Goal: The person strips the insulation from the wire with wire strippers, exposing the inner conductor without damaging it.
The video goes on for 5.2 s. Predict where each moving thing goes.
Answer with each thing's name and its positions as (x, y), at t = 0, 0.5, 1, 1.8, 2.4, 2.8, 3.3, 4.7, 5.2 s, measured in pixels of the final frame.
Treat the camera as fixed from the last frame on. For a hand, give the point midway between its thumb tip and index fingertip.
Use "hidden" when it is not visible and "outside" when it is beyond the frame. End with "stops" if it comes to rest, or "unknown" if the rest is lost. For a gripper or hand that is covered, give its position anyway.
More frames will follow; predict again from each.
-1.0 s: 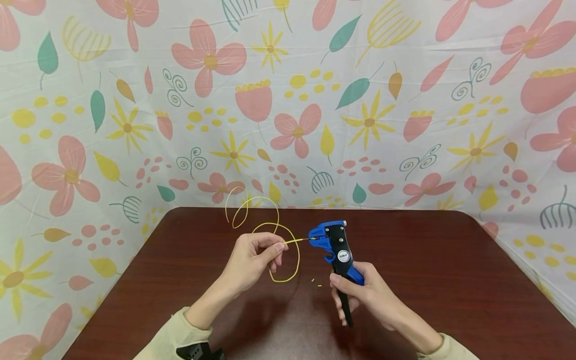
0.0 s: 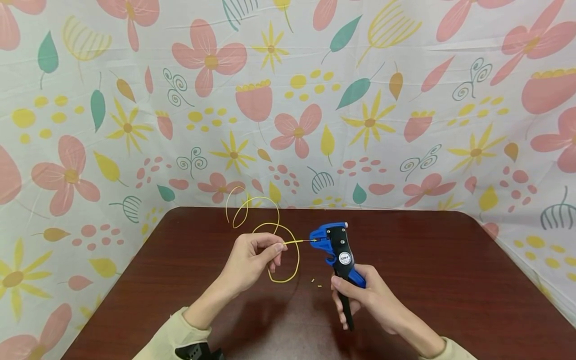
coiled yellow wire: (270, 224) (270, 224) (270, 225) (269, 224) (269, 225) (269, 225) (270, 225) (258, 221) (259, 218)
blue and black wire strippers: (344, 261) (344, 261) (345, 262) (345, 262) (346, 263) (347, 263) (346, 263) (355, 267) (354, 275)
left hand: (295, 249) (294, 249) (294, 249) (294, 250) (294, 250) (293, 250) (293, 250) (298, 247) (317, 244)
right hand: (344, 283) (343, 283) (344, 284) (345, 284) (345, 284) (346, 286) (346, 285) (355, 286) (358, 295)

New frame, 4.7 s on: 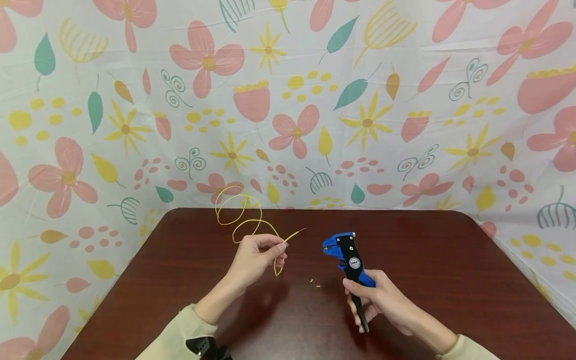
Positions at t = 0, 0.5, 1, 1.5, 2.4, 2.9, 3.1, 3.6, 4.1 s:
coiled yellow wire: (256, 221) (257, 219) (256, 220) (253, 224) (257, 225) (253, 237) (251, 240) (249, 249) (243, 253)
blue and black wire strippers: (353, 267) (352, 275) (366, 270) (382, 266) (386, 265) stops
left hand: (296, 247) (315, 244) (321, 251) (324, 255) (339, 246) (336, 255) (336, 257) (334, 264) (335, 270)
right hand: (354, 286) (356, 294) (366, 287) (384, 281) (399, 273) (402, 276) (402, 276) (402, 276) (395, 274)

